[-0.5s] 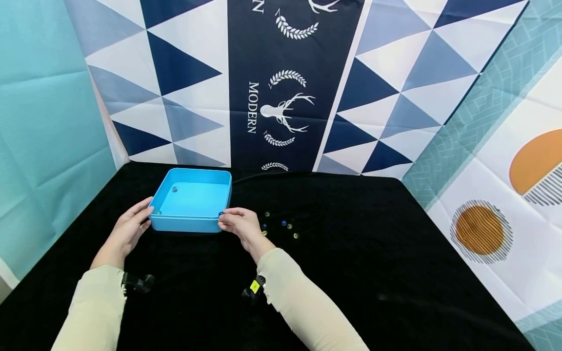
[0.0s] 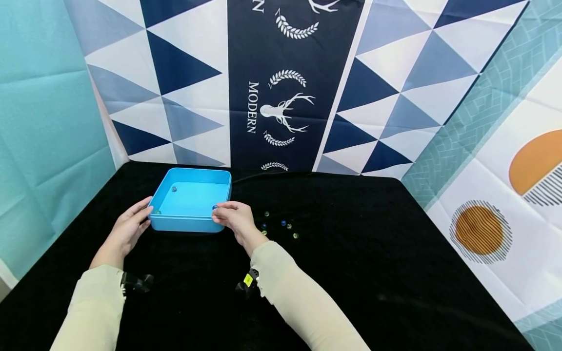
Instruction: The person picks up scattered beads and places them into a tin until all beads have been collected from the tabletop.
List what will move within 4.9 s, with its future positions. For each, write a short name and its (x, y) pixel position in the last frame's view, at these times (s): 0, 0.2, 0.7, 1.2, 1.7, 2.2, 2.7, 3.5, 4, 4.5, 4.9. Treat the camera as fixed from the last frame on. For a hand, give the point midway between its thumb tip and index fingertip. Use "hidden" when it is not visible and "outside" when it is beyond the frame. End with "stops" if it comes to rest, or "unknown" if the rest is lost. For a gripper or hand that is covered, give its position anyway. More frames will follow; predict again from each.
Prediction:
blue glass marble: (214, 208) (212, 205) (197, 208) (181, 210) (165, 213) stops
right hand: (223, 209) (220, 206) (222, 207) (227, 212) (235, 219) (249, 227) (270, 235) (293, 238) (303, 237) (303, 232) (302, 228)

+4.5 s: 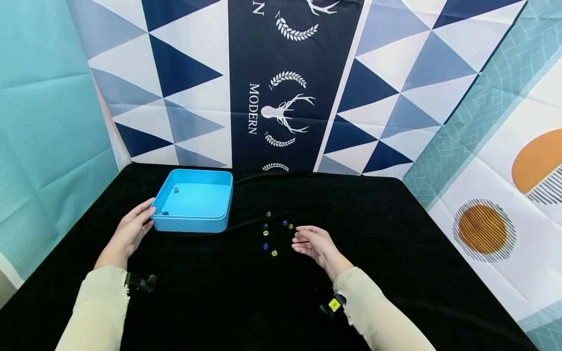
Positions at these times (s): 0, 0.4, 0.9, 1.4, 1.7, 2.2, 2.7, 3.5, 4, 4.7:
green glass marble: hidden hidden (296, 237) (292, 227) (284, 219) (267, 215) (250, 209) (224, 205) (208, 202) (178, 197)
right hand: (305, 232) (304, 229) (304, 237) (301, 225) (293, 218) (276, 214) (257, 209) (229, 206) (219, 207) (230, 213)

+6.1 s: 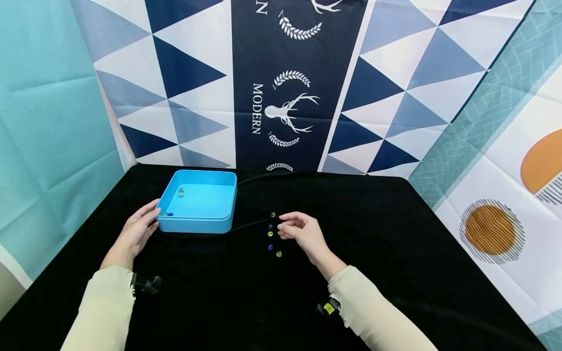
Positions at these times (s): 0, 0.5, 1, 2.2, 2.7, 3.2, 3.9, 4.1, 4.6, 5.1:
green glass marble: (295, 227) (295, 227) (295, 227) (295, 226) (295, 223) (288, 217) (274, 215) (268, 214) (249, 213) (235, 212)
right hand: (288, 222) (300, 219) (307, 217) (305, 226) (304, 221) (296, 215) (281, 213) (276, 212) (256, 211) (241, 211)

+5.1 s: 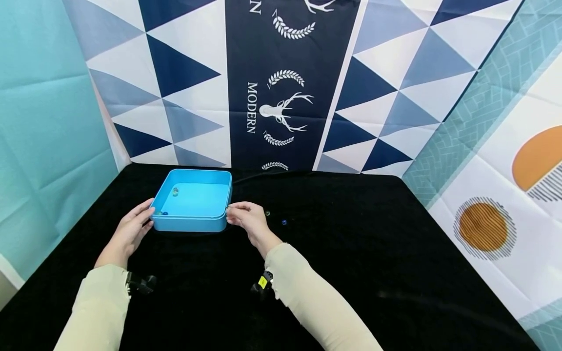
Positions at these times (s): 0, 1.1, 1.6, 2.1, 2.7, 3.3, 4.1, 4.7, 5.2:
green glass marble: (228, 210) (213, 204) (171, 196) stops
right hand: (236, 209) (221, 203) (224, 205) (241, 212) (258, 219) (279, 224) (295, 213) (293, 220) (292, 222)

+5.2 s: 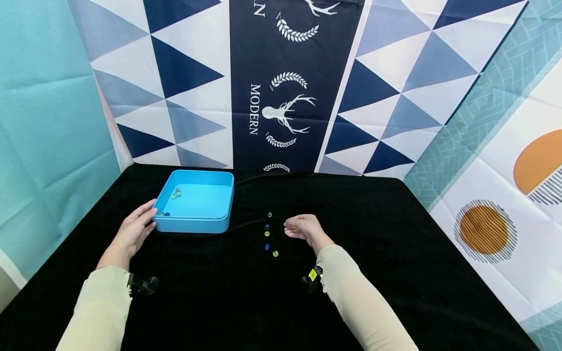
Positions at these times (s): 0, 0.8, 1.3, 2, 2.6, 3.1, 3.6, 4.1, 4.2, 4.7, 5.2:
blue glass marble: (285, 224) (282, 224) (273, 223) (254, 221) (237, 218) (225, 212) (219, 206) (202, 205) (198, 205) (172, 203) (172, 203)
right hand: (295, 224) (291, 224) (281, 223) (261, 220) (244, 218) (233, 211) (227, 208) (228, 206) (229, 207) (237, 214) (244, 222)

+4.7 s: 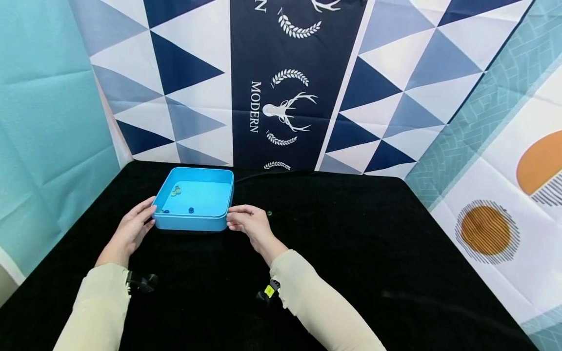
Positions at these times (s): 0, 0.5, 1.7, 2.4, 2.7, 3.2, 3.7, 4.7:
yellow-green glass marble: hidden hidden hidden (274, 252) (274, 251) (274, 245) (268, 235) (250, 224)
right hand: (236, 213) (244, 221) (273, 239) (283, 253) (282, 254) (282, 245) (276, 233) (259, 223)

